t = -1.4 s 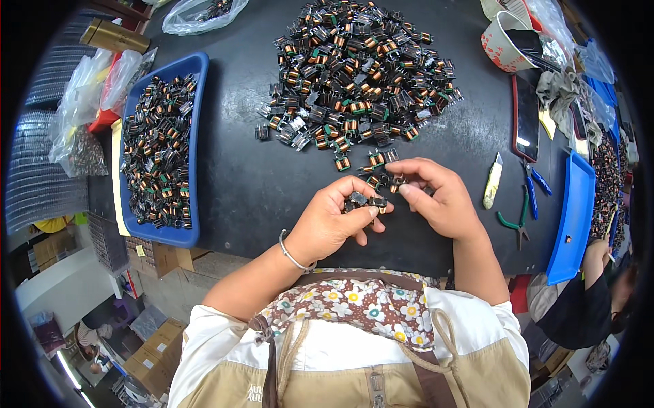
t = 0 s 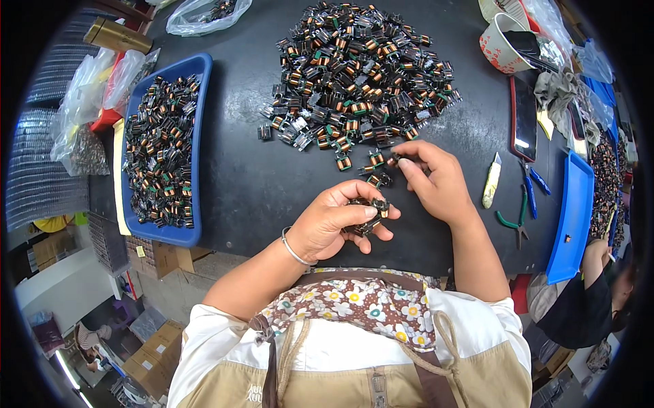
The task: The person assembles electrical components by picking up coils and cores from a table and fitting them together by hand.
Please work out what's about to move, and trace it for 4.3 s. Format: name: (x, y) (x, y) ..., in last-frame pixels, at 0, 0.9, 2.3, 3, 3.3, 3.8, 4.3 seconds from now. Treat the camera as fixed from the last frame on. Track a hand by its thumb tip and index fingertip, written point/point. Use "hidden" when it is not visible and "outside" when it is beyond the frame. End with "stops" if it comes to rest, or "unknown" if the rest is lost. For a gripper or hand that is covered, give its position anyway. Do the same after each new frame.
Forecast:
small bunch of black coil components: (395, 160) hidden (415, 190) (412, 197) (412, 201) (417, 202) hidden
left hand: (371, 208)/(380, 200) (376, 199)/(377, 194) (362, 192)/(374, 184) (369, 194)/(373, 186) (373, 198)/(375, 191) (372, 201)/(379, 194) (369, 184)/(393, 190)
right hand: (402, 166)/(397, 152) (394, 188)/(383, 172) (391, 204)/(400, 184) (386, 201)/(392, 195) (388, 206)/(393, 199) (394, 204)/(398, 199) (411, 198)/(409, 190)

